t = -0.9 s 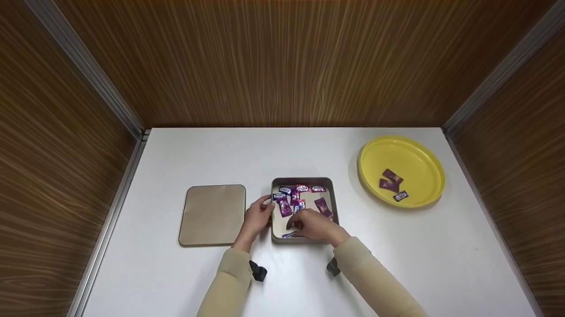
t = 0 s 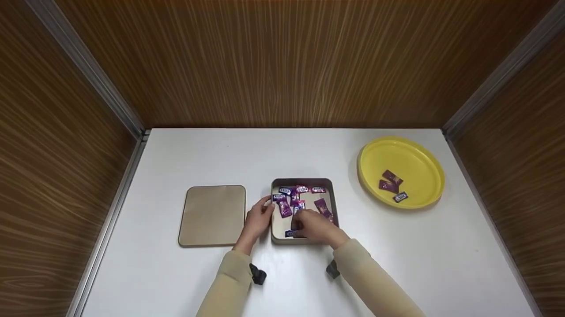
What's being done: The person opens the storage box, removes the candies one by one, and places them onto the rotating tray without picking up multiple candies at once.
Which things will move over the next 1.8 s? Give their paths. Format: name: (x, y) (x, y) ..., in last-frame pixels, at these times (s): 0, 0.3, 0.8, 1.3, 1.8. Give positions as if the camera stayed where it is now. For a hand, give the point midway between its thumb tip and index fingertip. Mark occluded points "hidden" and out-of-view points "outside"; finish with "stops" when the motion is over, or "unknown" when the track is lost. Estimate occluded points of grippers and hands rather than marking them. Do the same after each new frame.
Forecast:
blue wrapped candy: (291, 233) (292, 233) (292, 229) (298, 223) (327, 203)
right hand: (298, 230) (298, 229) (299, 226) (308, 219) (336, 202)

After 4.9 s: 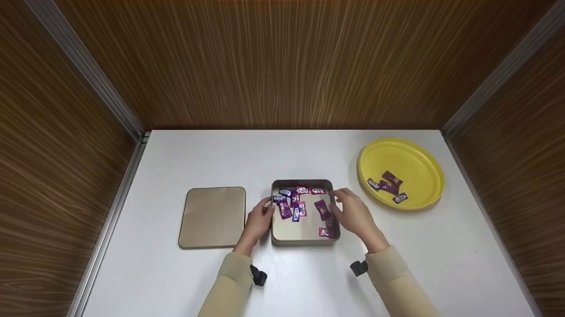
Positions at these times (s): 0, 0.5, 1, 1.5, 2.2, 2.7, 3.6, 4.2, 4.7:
large dark purple wrapped candy: (323, 210) (323, 210) (323, 210) (311, 210) (310, 212) (310, 215) (316, 213) (327, 208) (357, 190)
right hand: (334, 198) (308, 211) (306, 211) (310, 213) (313, 214) (313, 217) (321, 211) (334, 206) (365, 190)

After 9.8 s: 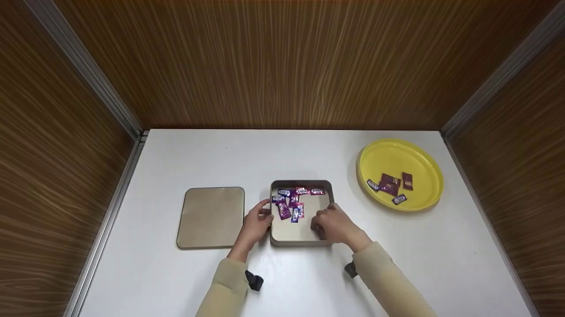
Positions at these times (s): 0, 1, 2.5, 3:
pink wrapped candy: hidden (317, 225) (325, 213) (357, 190)
right hand: (322, 227) (317, 225) (330, 207) (364, 190)

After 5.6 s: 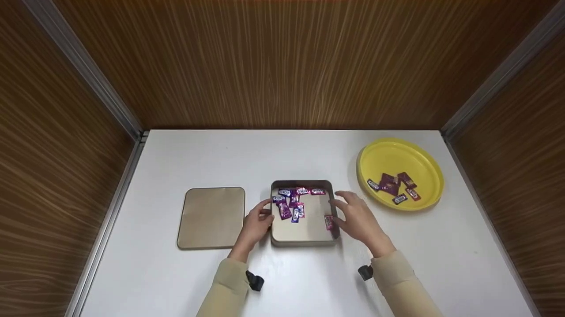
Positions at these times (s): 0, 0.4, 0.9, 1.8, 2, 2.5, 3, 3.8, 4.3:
pink wrapped candy: (329, 222) hidden hidden hidden hidden hidden hidden (327, 212) (342, 205)
right hand: (336, 208) (325, 220) (327, 223) (329, 219) (329, 219) (330, 220) (323, 220) (333, 209) (347, 203)

